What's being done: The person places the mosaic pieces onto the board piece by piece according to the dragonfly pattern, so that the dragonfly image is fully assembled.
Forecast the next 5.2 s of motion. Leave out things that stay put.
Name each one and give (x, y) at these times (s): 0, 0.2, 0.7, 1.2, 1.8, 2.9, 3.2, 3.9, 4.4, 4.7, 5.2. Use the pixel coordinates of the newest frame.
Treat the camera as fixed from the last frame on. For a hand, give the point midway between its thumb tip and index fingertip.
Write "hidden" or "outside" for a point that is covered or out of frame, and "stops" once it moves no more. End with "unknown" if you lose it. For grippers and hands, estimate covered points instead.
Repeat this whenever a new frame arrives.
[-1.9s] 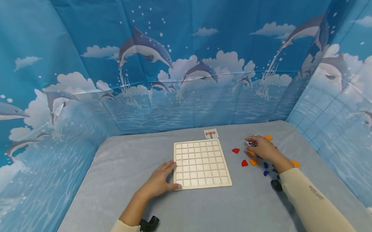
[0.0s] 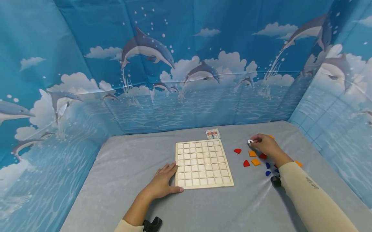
white round eye piece: (251, 142) (246, 139) (230, 135) (213, 137) (196, 140) (193, 149) stops
right hand: (256, 142) (251, 140) (236, 136) (218, 137) (201, 141) (198, 150) (198, 151) (199, 147) (210, 139) (222, 135) (241, 132)

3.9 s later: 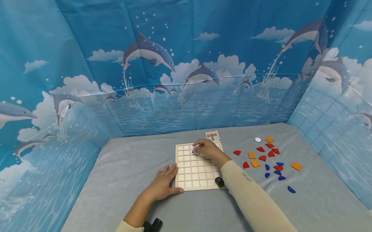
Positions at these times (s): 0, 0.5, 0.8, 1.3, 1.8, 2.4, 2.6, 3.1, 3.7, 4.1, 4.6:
white round eye piece: (258, 140) (258, 140) (258, 140) (258, 140) (258, 140) (257, 139) (257, 139) (257, 139) (252, 136) (242, 132) (227, 132)
right hand: (199, 148) (209, 140) (221, 137) (240, 133) (260, 132) (264, 140) (263, 141) (263, 141) (258, 137) (248, 132) (231, 130)

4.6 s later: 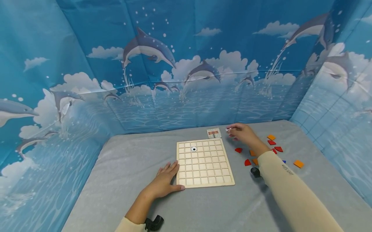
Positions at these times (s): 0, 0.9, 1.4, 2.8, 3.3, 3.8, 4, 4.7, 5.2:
white round eye piece: (228, 130) (209, 137) (201, 142) (200, 148) stops
right hand: (233, 128) (215, 136) (208, 141) (205, 148) (206, 145) (211, 136) (213, 134) (236, 131) (257, 131)

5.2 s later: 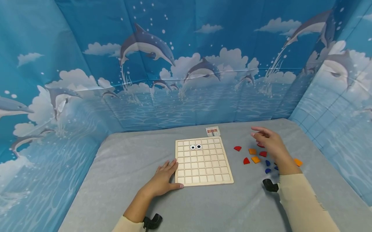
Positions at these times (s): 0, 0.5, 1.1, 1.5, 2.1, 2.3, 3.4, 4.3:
red quarter-circle piece: (260, 145) (260, 145) (260, 145) (261, 145) (261, 145) (261, 145) (236, 141) (212, 148)
right hand: (257, 130) (266, 138) (267, 144) (267, 146) (267, 146) (267, 147) (240, 140) (216, 146)

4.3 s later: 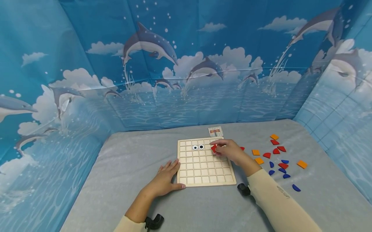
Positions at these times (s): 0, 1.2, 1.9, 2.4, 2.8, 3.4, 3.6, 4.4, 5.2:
red quarter-circle piece: (214, 148) (201, 152) stops
right hand: (219, 146) (208, 151) (207, 152) (213, 145) (227, 141) (245, 144) (247, 146) (248, 150) (248, 151)

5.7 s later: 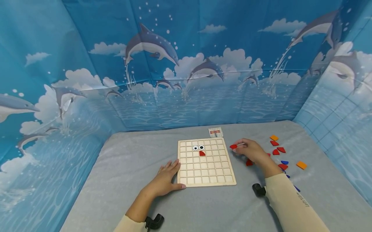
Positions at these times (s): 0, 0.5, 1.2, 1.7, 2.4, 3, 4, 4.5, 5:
red quarter-circle piece: (234, 146) (220, 147) (202, 151) (197, 152) stops
right hand: (239, 148) (225, 146) (208, 150) (204, 151) (202, 153) (202, 154) (214, 144) (230, 144) (243, 150)

